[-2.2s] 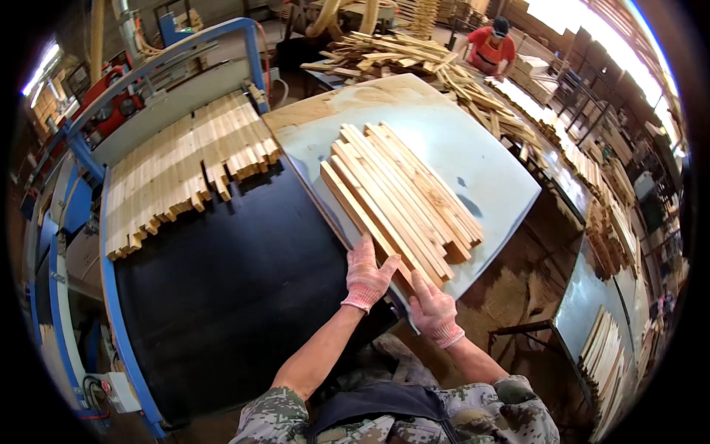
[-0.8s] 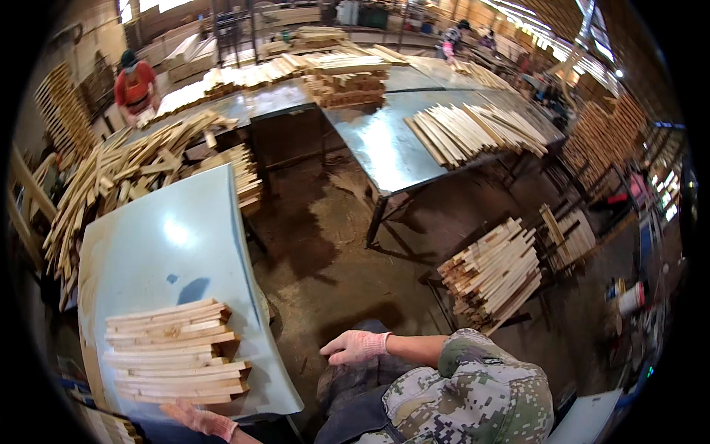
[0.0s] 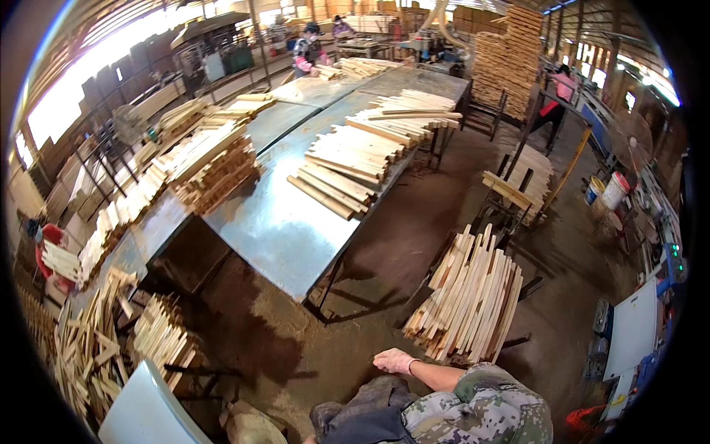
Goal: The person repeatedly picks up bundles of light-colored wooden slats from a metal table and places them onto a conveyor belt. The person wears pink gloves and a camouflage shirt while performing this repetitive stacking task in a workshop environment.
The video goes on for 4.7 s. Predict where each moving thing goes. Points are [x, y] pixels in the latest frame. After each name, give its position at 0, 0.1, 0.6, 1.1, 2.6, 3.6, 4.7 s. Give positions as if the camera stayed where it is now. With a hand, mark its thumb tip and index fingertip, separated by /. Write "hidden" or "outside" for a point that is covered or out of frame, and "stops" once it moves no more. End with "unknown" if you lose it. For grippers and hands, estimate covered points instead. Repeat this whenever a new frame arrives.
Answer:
left hand: [314, 423]/[320, 430] [318, 415]/[323, 423] [282, 366]/[285, 373] [280, 281]/[277, 286] [336, 195]/[330, 202] [315, 207]/[300, 210] [313, 211]/[310, 217]
right hand: [375, 362]/[376, 365] [371, 357]/[371, 359] [366, 318]/[370, 322] [372, 279]/[377, 284] [388, 167]/[397, 159] [364, 169]/[372, 172] [366, 181]/[368, 186]

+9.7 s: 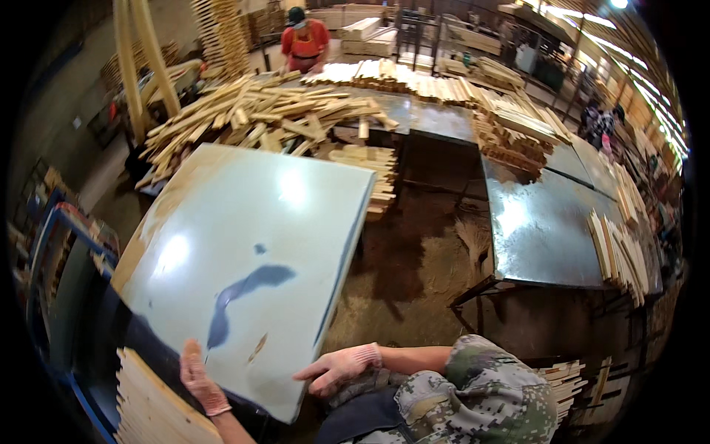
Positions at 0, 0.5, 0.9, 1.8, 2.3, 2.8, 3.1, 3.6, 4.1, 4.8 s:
bundle of narrow pale wooden slats: [416, 84] [416, 84] [416, 84] [416, 84] [416, 84] [416, 84] [437, 91] [437, 90] [437, 92] [440, 105]
left hand: [196, 355]/[195, 342] [428, 277]/[423, 274] [424, 224]/[414, 226] [448, 159]/[440, 163] [443, 132]/[437, 138] [426, 104]/[415, 102] [427, 106]/[415, 102] [431, 106]/[416, 99] [428, 108]/[415, 100] [429, 127]/[416, 118]
right hand: [317, 387]/[301, 378] [445, 285]/[439, 283] [461, 276]/[458, 281] [464, 172]/[461, 176] [444, 131]/[446, 138] [456, 108]/[463, 104] [459, 111]/[463, 106] [455, 108]/[459, 105] [454, 108]/[461, 104] [458, 126]/[467, 123]

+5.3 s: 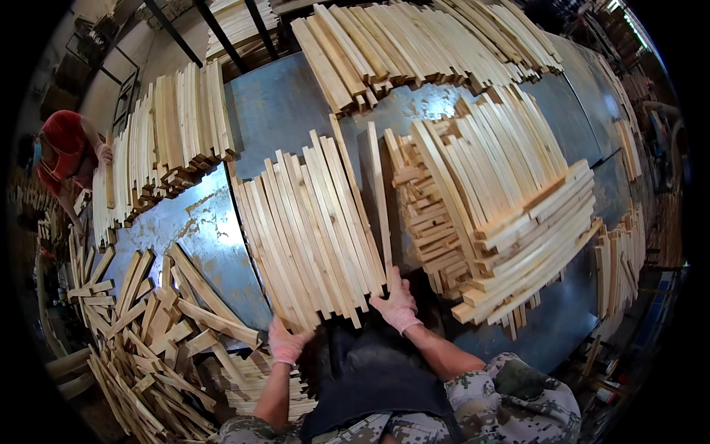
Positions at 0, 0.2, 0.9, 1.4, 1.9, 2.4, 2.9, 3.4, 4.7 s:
bundle of narrow pale wooden slats: [305, 231] [310, 230] [322, 232] [305, 239] stops
single wide yellowish wooden slat: [357, 194] [358, 196] [359, 200] [357, 193] [333, 225] [394, 273] [420, 290] [408, 279] hidden
left hand: [310, 331]/[275, 313] [294, 279]/[266, 261] [342, 124]/[330, 120] [370, 197]/[363, 187] [323, 216]/[325, 192] [393, 278]/[397, 252] [419, 292]/[421, 265] [418, 297]/[416, 262] [323, 254]/[303, 235]
right hand: [374, 299]/[398, 266] [379, 278]/[396, 258] [386, 286]/[399, 274] [373, 291]/[398, 269] [410, 326]/[423, 289] [452, 366]/[437, 343] [465, 377]/[447, 359] [458, 373]/[438, 359] [405, 308]/[414, 287]

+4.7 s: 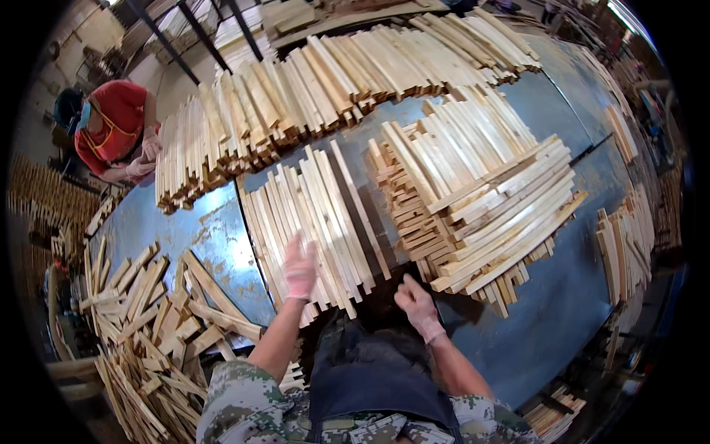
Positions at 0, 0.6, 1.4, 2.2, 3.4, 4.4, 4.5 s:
bundle of narrow pale wooden slats: [311, 233] [306, 234] [295, 269] outside outside outside outside
left hand: [316, 243]/[300, 229] [286, 265]/[267, 260] [288, 314]/[273, 308] outside outside outside outside
right hand: [397, 297]/[406, 279] [355, 214]/[372, 221] [348, 228]/[360, 240] [249, 424]/[262, 410] outside outside outside

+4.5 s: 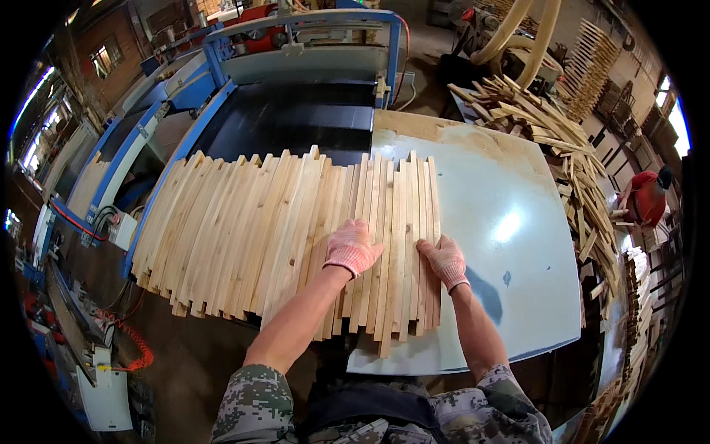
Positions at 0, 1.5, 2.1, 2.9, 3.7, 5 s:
bundle of narrow pale wooden slats: [377, 246] [441, 250] [423, 292] [424, 299] hidden hidden
left hand: [381, 246]/[359, 228] [140, 240]/[118, 230] [138, 270]/[144, 261] [306, 402]/[316, 401] [462, 428]/[460, 424] [581, 379]/[576, 376]
right hand: [422, 243]/[433, 239] [412, 276]/[431, 245] [394, 302]/[410, 288] [335, 417]/[349, 404] [393, 440]/[387, 438] [549, 413]/[544, 414]

